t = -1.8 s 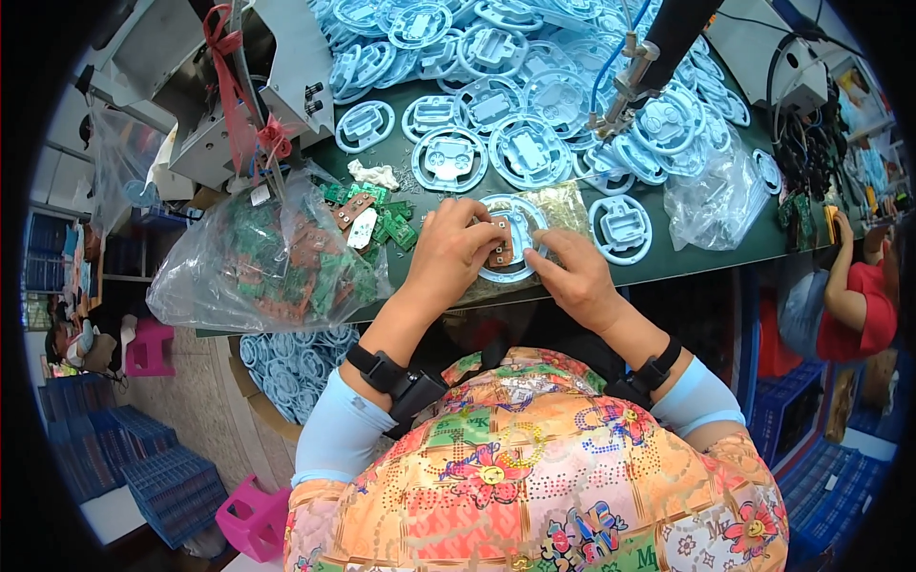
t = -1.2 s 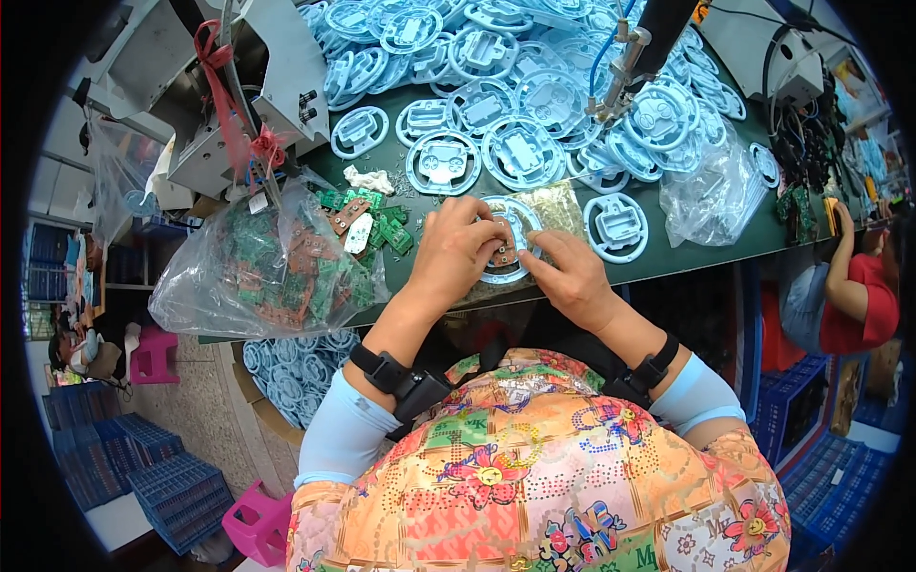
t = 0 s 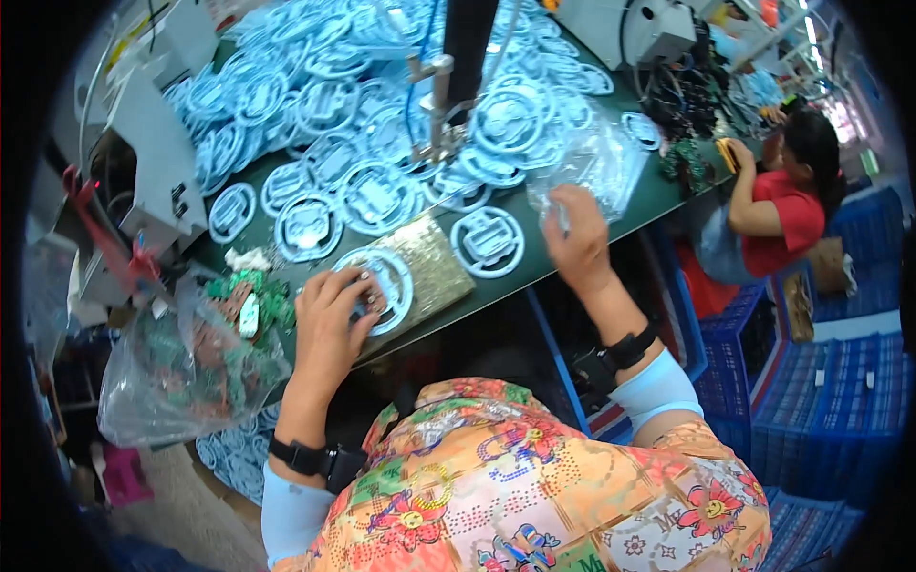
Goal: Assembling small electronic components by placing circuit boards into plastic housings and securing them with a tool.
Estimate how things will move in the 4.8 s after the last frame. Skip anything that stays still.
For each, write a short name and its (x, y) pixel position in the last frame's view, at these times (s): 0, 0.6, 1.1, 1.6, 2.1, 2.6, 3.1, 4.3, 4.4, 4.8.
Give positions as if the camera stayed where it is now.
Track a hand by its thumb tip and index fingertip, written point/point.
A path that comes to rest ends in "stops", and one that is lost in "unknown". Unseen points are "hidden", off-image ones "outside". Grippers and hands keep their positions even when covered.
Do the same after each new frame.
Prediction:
thin light blue plastic rod: hidden hidden hidden hidden hidden (485, 246) (428, 274) (429, 275) (448, 269) (444, 272)
black electric screwdriver: (467, 47) (467, 47) (467, 47) (467, 47) (467, 47) (467, 47) (467, 47) (467, 47) (467, 47) outside
left hand: (368, 321)/(367, 284) (373, 321)/(372, 283) (371, 323)/(370, 285) (369, 321)/(368, 283) (393, 320)/(376, 279) (406, 327)/(375, 278) (400, 335)/(368, 285) stops
right hand: (553, 212)/(553, 194) (596, 209)/(595, 206) (598, 177)/(598, 176) (599, 174)/(597, 173) (605, 181)/(604, 178) (482, 246)/(475, 239) (436, 278)/(430, 270) (436, 268)/(432, 257) (476, 188)/(474, 176) outside

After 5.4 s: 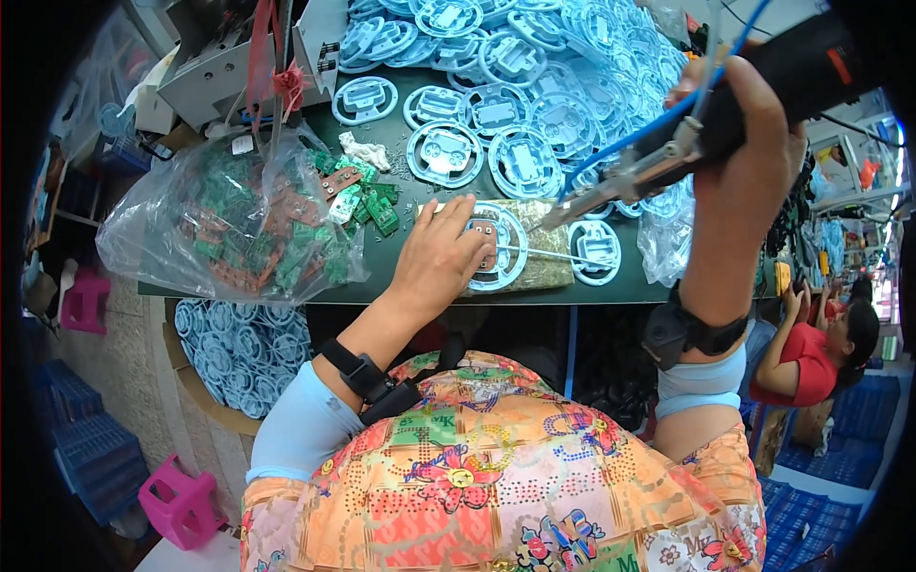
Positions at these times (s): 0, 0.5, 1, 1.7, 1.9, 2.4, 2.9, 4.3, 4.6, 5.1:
black electric screwdriver: (751, 97) (729, 81) (700, 86) (690, 84) (682, 81) (739, 80) (652, 56) (670, 51) (670, 53) (752, 77)
left hand: (484, 251)/(482, 236) (495, 268)/(486, 242) (495, 267)/(487, 240) (496, 262)/(485, 243) (494, 263)/(484, 242) (486, 270)/(489, 237) (479, 281)/(487, 237) (471, 242)/(477, 216) (483, 225)/(483, 207) (429, 220)/(426, 208)
right hand: (743, 68)/(722, 53) (699, 57)/(688, 27) (665, 66)/(657, 30) (653, 44)/(655, 34) (634, 62)/(639, 33) (700, 47)/(697, 32) (620, 13)/(627, 16) (641, 1)/outside (642, 0)/outside (745, 30)/(747, 19)

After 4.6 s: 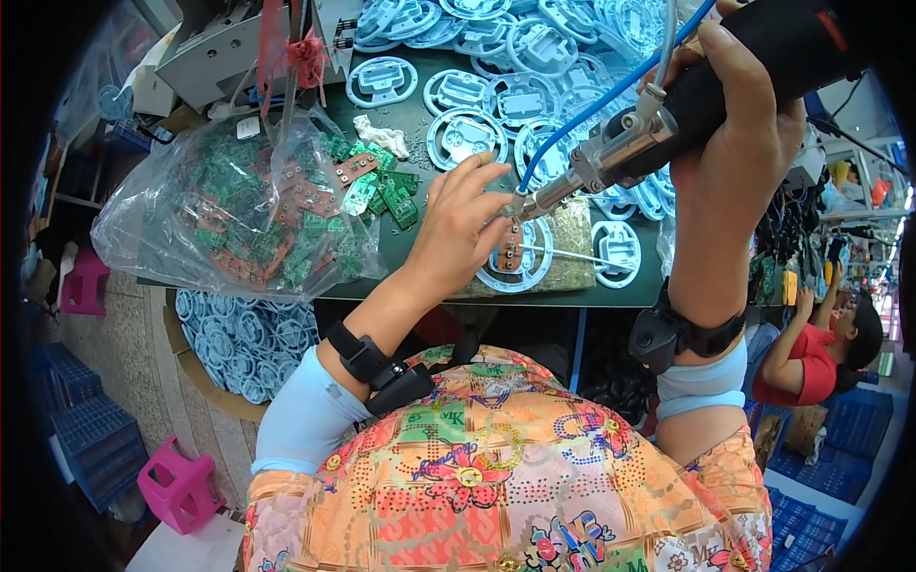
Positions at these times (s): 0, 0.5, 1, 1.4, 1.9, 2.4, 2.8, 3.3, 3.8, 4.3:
thin light blue plastic rod: (572, 256) (572, 256) (576, 257) (574, 256) (572, 255) (577, 244) (578, 242) (583, 241) (587, 241) hidden
black electric screwdriver: (741, 79) (800, 105) (754, 80) (723, 72) (720, 77) (791, 112) (756, 134) (760, 157) (771, 135) (776, 165)
left hand: (507, 223)/(508, 204) (450, 215)/(448, 201) (487, 281)/(498, 249) (491, 281)/(500, 251) (498, 283)/(500, 252) (500, 290)/(501, 245) (502, 286)/(502, 243) (506, 284)/(501, 238) (512, 282)/(503, 238) (514, 282)/(507, 235)
right hand: (728, 22)/(725, 6) (802, 61)/(801, 47) (746, 28)/(741, 30) (717, 23)/(704, 32) (681, 43)/(686, 22) (801, 68)/(780, 45) (748, 100)/(744, 59) (715, 138)/(723, 89) (740, 120)/(741, 70) (728, 142)/(735, 101)

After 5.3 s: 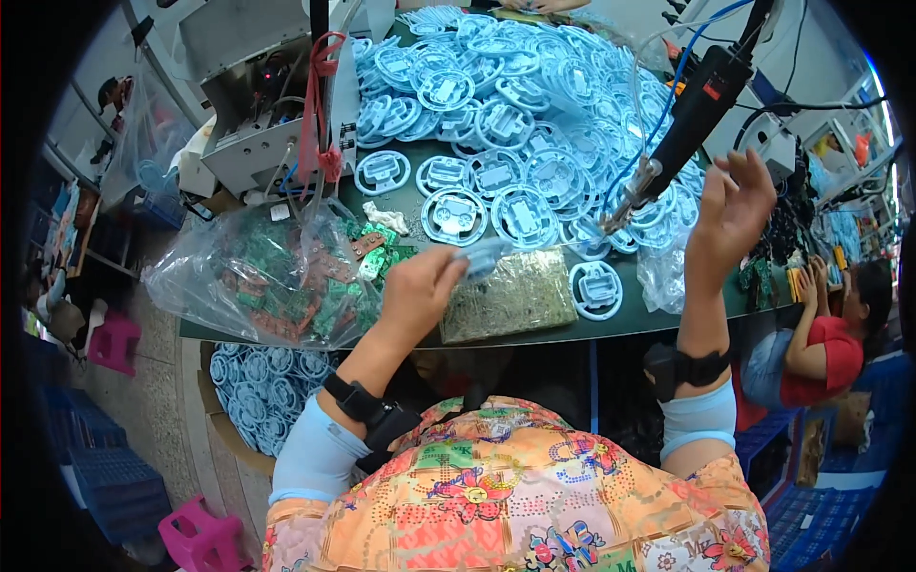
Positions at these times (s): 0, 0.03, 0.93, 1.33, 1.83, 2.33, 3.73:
light blue wheel-shaped housing base: (479, 259) (475, 264) (473, 303) (478, 305) stops
light blue wheel-shaped housing cover: (454, 217) (454, 217) (475, 223) (494, 282) (483, 300) stops
left hand: (464, 272)/(461, 262) (460, 265)/(454, 258) (451, 319)/(434, 282) (451, 298)/(452, 284) (449, 294)/(459, 290) (450, 301)/(466, 285) (457, 298)/(462, 291)
right hand: (698, 163)/(732, 144) (709, 177)/(744, 158) (479, 207)/(461, 189) (521, 296)/(503, 274) (499, 348)/(480, 270) (487, 349)/(467, 281) (480, 348)/(471, 283)

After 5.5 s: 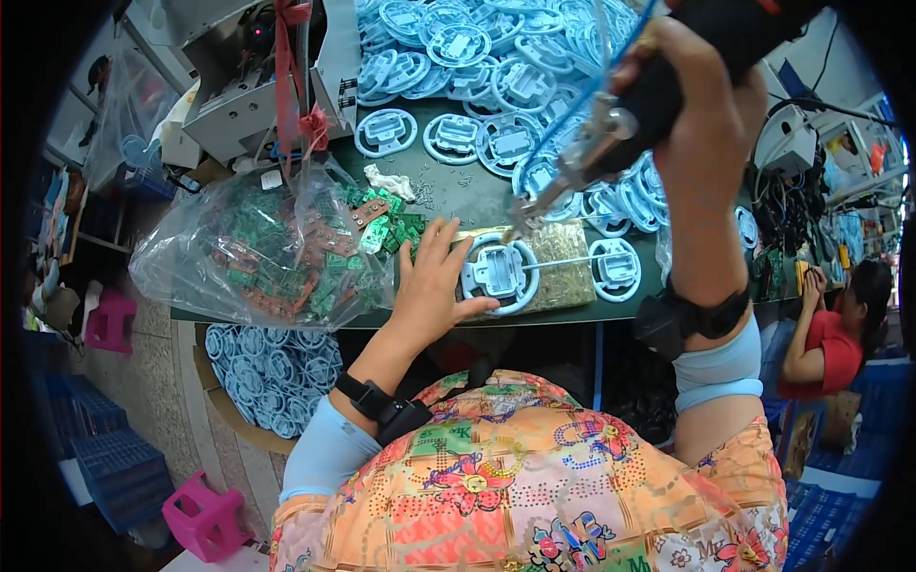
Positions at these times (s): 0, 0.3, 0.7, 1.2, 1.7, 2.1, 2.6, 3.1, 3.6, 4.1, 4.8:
thin light blue plastic rod: (568, 262) (568, 263) (568, 262) (570, 261) (568, 262) (573, 263) (577, 261) (568, 256) (564, 255) (569, 237) (575, 300)
black electric screwdriver: (680, 71) (591, 78) (568, 81) (653, 119) (642, 118) (697, 162) (690, 169) (650, 186) (627, 167) (736, 160) (675, 137)
light blue wheel-shaped housing cover: (499, 276) (502, 276) (502, 276) (503, 274) (505, 274) (499, 275) (503, 275) (499, 264) (501, 263) (496, 261) (488, 260)
left hand: (487, 300)/(470, 243) (489, 306)/(473, 242) (490, 306)/(474, 240) (510, 305)/(504, 235) (509, 305)/(506, 237) (497, 317)/(485, 235) (499, 312)/(492, 236) (497, 301)/(484, 230) (498, 299)/(484, 232) (493, 305)/(485, 233) (515, 294)/(531, 261)
right hand: (675, 17)/(668, 6) (564, 25)/(570, 28) (535, 42)/(552, 38) (638, 52)/(647, 38) (610, 63)/(633, 39) (682, 94)/(690, 86) (650, 139)/(644, 131) (609, 128)/(639, 62) (570, 140)/(598, 112) (754, 85)/(737, 87) (663, 80)/(680, 71)

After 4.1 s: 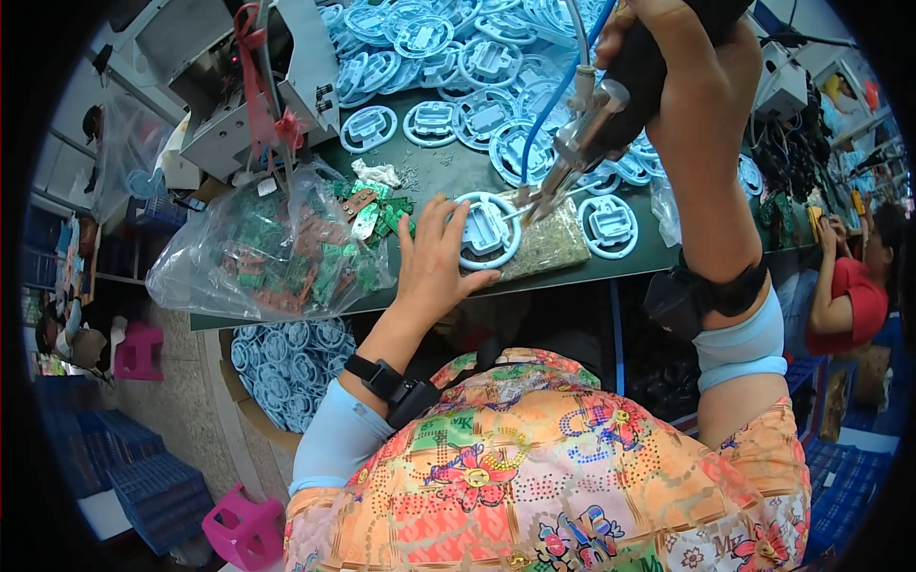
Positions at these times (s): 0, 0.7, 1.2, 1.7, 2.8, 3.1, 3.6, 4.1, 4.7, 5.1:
light blue wheel-shaped housing base: (482, 230) (476, 233) (478, 232) (476, 232) (396, 228) (371, 312) hidden hidden hidden hidden
thin light blue plastic rod: (551, 199) (568, 262) (568, 261) (545, 203) (321, 194) (314, 215) hidden hidden hidden hidden
black electric screwdriver: (655, 60) (603, 65) (627, 60) (651, 43) outside stops
light blue wheel-shaped housing cover: (482, 233) (476, 234) (478, 233) (476, 235) (394, 219) (376, 309) hidden hidden hidden hidden
light blue wheel-shaped housing base: (432, 123) (432, 123) (432, 123) (432, 123) (432, 123) (432, 123) (424, 124) (435, 121) (501, 187) (525, 213)
brown circuit board: (358, 202) (358, 202) (358, 202) (358, 202) (358, 202) (358, 202) (358, 202) (358, 202) (362, 194) (452, 235)
left hand: (487, 277)/(466, 207) (508, 264)/(517, 228) (509, 266)/(518, 231) (480, 256)/(465, 201) (353, 231)/(418, 225) (375, 328)/(363, 279) (293, 395)/(280, 383) (385, 294)/(384, 276) (405, 225)/(409, 209) (445, 227)/(450, 232)
right hand: outside (571, 13)/(592, 2) (580, 46)/(589, 41) outside (456, 247)/(454, 207) (448, 263)/(435, 242) (432, 142)/(429, 124) (442, 134)/(433, 114) (518, 199)/(520, 170) (577, 239)/(565, 202)

